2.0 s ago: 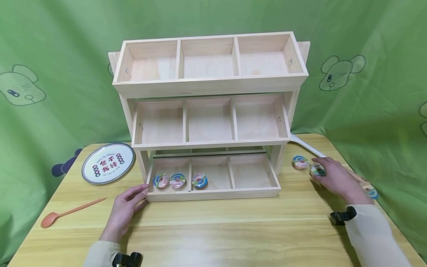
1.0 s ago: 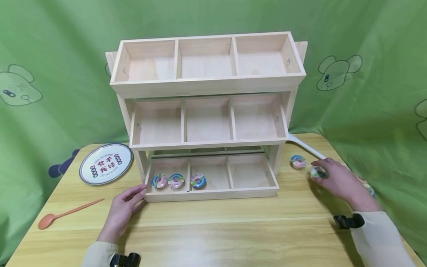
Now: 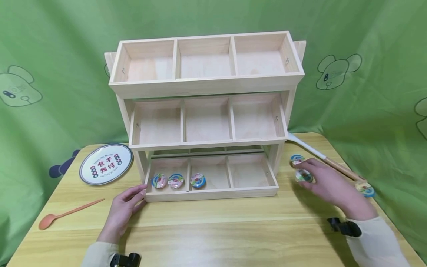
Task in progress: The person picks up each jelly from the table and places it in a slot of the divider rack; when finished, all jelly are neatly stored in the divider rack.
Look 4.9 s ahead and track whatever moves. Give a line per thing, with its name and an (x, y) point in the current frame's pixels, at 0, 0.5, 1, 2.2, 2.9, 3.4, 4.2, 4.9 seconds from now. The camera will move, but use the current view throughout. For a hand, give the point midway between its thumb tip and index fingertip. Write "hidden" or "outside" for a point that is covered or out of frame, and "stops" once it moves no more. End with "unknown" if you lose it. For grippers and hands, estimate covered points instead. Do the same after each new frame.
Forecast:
jelly cup with blue and pink lid: (304, 176) (293, 177) (280, 177) (247, 173) (224, 174) (216, 177) stops
right hand: (305, 174) (295, 175) (284, 176) (251, 174) (229, 174) (222, 178) (224, 178) (243, 175)

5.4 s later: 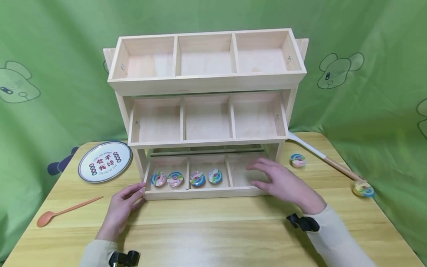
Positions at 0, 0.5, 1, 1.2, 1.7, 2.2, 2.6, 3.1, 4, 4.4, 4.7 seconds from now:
pink jelly cup with blue lid: (298, 160) (298, 160) (298, 160) (298, 160) (298, 159) (297, 161) (299, 163) (300, 166) (297, 172) (290, 173) (278, 172)
right hand: (259, 174) (276, 173) (300, 166) (303, 162) (301, 158) (302, 160) (302, 164) (304, 166) (300, 171) (291, 171) (281, 172)

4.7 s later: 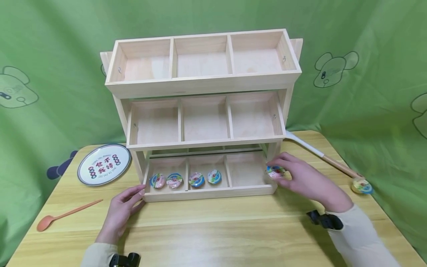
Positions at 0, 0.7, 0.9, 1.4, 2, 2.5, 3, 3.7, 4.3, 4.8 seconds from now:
pink jelly cup with blue lid: (276, 171) (253, 168) (248, 167) (241, 164) (235, 165) stops
right hand: (279, 171) (258, 168) (254, 166) (247, 164) (242, 164) (242, 165) (253, 165) (277, 169) (301, 173) (331, 175)

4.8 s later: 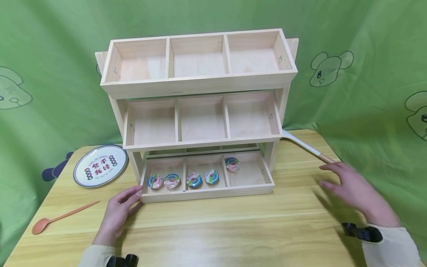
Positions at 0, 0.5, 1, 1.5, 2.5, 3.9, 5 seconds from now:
yellow jelly cup with blue lid: (356, 185) (356, 185) (353, 186) (352, 186) (334, 181) (299, 175) (268, 173)
right hand: (327, 173) (346, 183) (353, 182) (355, 183) (333, 178) (300, 174) (269, 172)

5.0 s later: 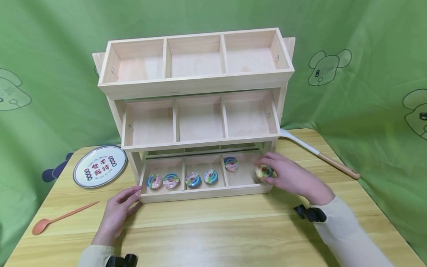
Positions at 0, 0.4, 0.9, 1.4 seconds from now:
yellow jelly cup with blue lid: (265, 172) (258, 172) (252, 172) (249, 173)
right hand: (267, 171) (262, 172) (256, 173) (254, 174)

